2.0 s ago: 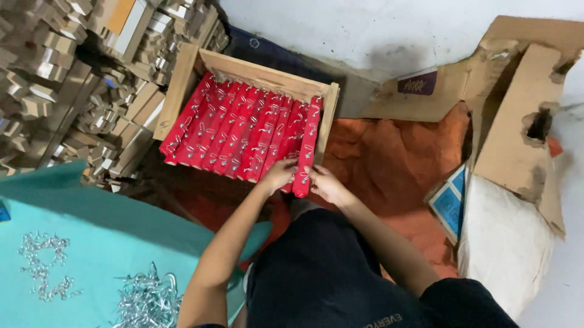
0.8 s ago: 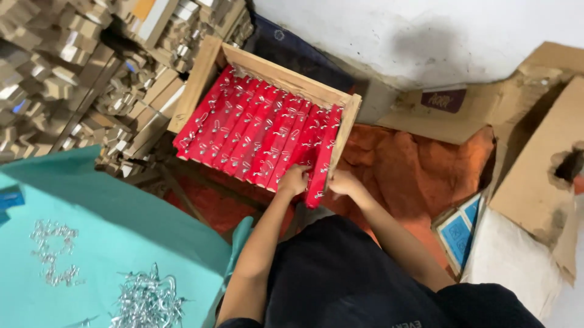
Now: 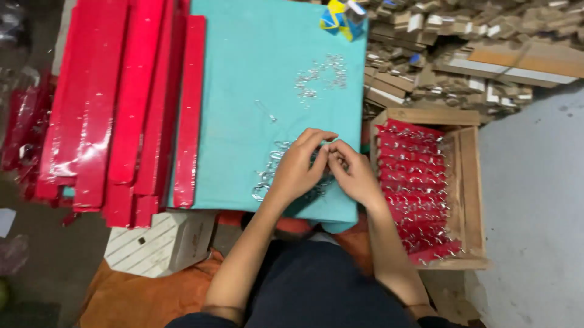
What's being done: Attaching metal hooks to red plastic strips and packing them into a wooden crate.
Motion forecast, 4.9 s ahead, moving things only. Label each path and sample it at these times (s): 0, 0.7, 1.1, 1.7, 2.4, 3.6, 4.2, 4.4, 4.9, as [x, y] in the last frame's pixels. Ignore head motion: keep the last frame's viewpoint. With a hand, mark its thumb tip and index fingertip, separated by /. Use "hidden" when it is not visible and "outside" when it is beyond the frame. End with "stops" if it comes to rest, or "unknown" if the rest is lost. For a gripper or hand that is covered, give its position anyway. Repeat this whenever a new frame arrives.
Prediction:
long red plastic strip: [190, 111] [154, 89] [179, 106] [198, 90] [214, 83] [220, 94] [217, 98] [218, 97] [211, 91]
small metal screw eye: hidden hidden hidden hidden hidden [294, 65] [248, 41] stops
left hand: [325, 149]/[337, 137] [159, 193]/[170, 183] [175, 191]/[184, 179] [218, 176]/[196, 139] [225, 158]/[218, 127] [243, 148]/[229, 111] [243, 152]/[227, 114] [243, 153]/[229, 114] [238, 149]/[223, 109]
right hand: [329, 158]/[322, 155] [163, 163]/[168, 144] [194, 157]/[198, 136] [209, 142]/[226, 104] [228, 86]/[235, 46] [292, 58]/[295, 57] [252, 42]/[249, 39] stops

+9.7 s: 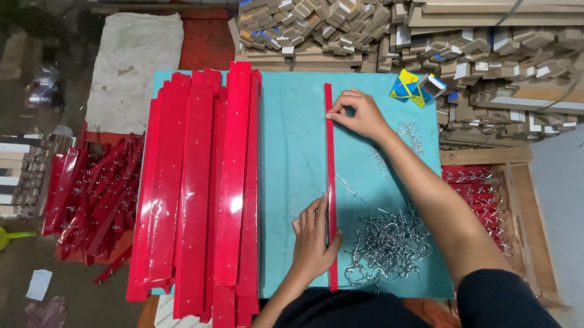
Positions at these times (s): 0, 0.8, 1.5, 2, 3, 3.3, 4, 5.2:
long red plastic strip: [330, 185] [332, 184] [331, 184] [332, 183] [326, 173] [326, 174] [327, 159] [328, 160]
small metal screw eye: [328, 115] [330, 111] [329, 111] [333, 113] [330, 89] [326, 92] [330, 80] [328, 94]
small metal screw eye: hidden hidden hidden hidden [383, 150] [362, 170] [341, 189] [326, 216]
left hand: [340, 231]/[326, 195] [340, 228]/[328, 195] [338, 229]/[328, 195] [340, 229]/[329, 195] [341, 264]/[320, 220] [337, 255]/[324, 215] [333, 243]/[319, 203] [333, 248]/[319, 206]
right hand: [324, 117]/[333, 116] [329, 110]/[336, 118] [330, 112]/[336, 116] [334, 115]/[343, 108] [385, 150]/[386, 149] [368, 169]/[367, 167] [347, 195]/[343, 189] [327, 221]/[329, 219]

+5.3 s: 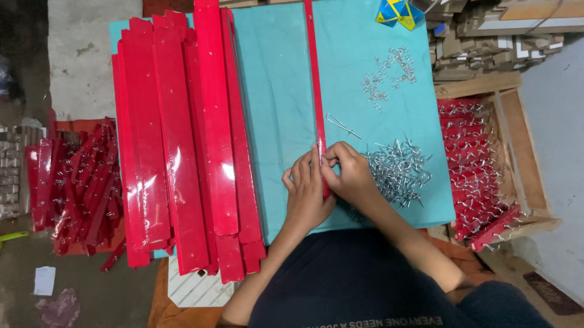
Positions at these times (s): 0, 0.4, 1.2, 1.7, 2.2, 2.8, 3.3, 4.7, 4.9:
left hand: [331, 192]/[314, 146] [332, 189]/[314, 147] [323, 196]/[311, 147] [328, 188]/[313, 146] [327, 194]/[313, 145] [332, 192]/[311, 143] [335, 180]/[311, 144] [332, 179]/[313, 144] [329, 182]/[314, 144]
right hand: [322, 161]/[326, 161] [320, 169]/[318, 140] [319, 160]/[324, 162] [322, 161]/[320, 158] [321, 163]/[325, 159] stops

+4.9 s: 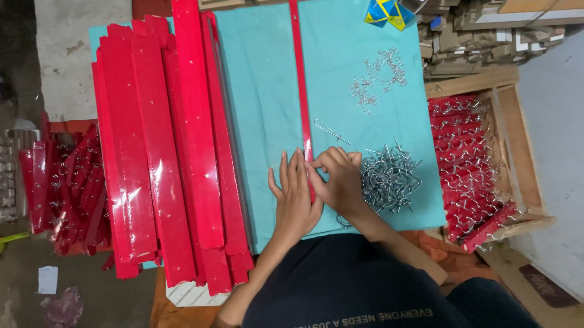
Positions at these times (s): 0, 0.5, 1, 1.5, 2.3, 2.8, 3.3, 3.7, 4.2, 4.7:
long red plastic strip: [303, 97] [303, 99] [305, 98] [304, 93] [305, 90] [298, 91] [293, 99] stops
small metal screw eye: [295, 17] [293, 18] [297, 18] [298, 17] [302, 18] [288, 22] [274, 27] hidden hidden hidden
small metal screw eye: [308, 164] [306, 164] [308, 165] [306, 155] [310, 156] [302, 159] [294, 162] [288, 164] stops
curved metal hook: hidden hidden hidden hidden hidden [377, 154] [399, 146] [311, 167] [303, 171] [314, 177]
left hand: [317, 190]/[301, 152] [319, 186]/[301, 151] [319, 190]/[302, 152] [319, 188]/[302, 154] [320, 190]/[305, 154] [305, 179]/[300, 166] [300, 179]/[291, 162] [319, 194]/[284, 160] [318, 195]/[284, 160] [311, 185]/[313, 180]
right hand: [308, 166]/[314, 169] [308, 164]/[310, 161] [309, 169]/[315, 167] [308, 167]/[313, 163] [316, 175]/[312, 159] [383, 159]/[388, 154] [416, 123]/[417, 120] [310, 177]/[313, 157] [308, 175]/[302, 171] [315, 171]/[308, 165]

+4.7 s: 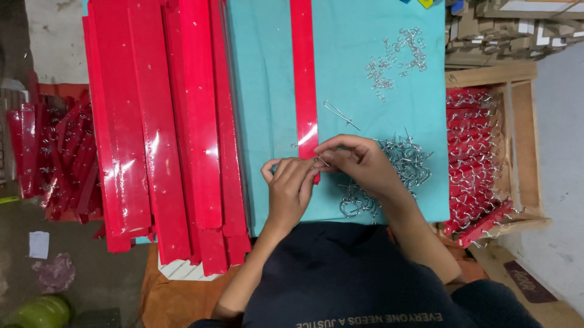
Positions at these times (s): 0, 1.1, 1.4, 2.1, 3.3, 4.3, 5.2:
curved metal hook: [321, 161] [315, 171] [319, 166] [322, 163] [318, 170] stops
curved metal hook: hidden hidden hidden hidden hidden [373, 149] [323, 129]
left hand: [316, 169]/[319, 165] [291, 159]/[291, 141] [291, 164]/[294, 148] [292, 165]/[297, 152] [314, 167]/[302, 145] [316, 171]/[303, 148] [310, 159]/[305, 132]
right hand: [323, 155]/[315, 148] [321, 182]/[317, 163] [327, 179]/[324, 171] [324, 167]/[317, 164] [342, 178]/[340, 157] [388, 145]/[383, 143] [325, 129]/[325, 125]

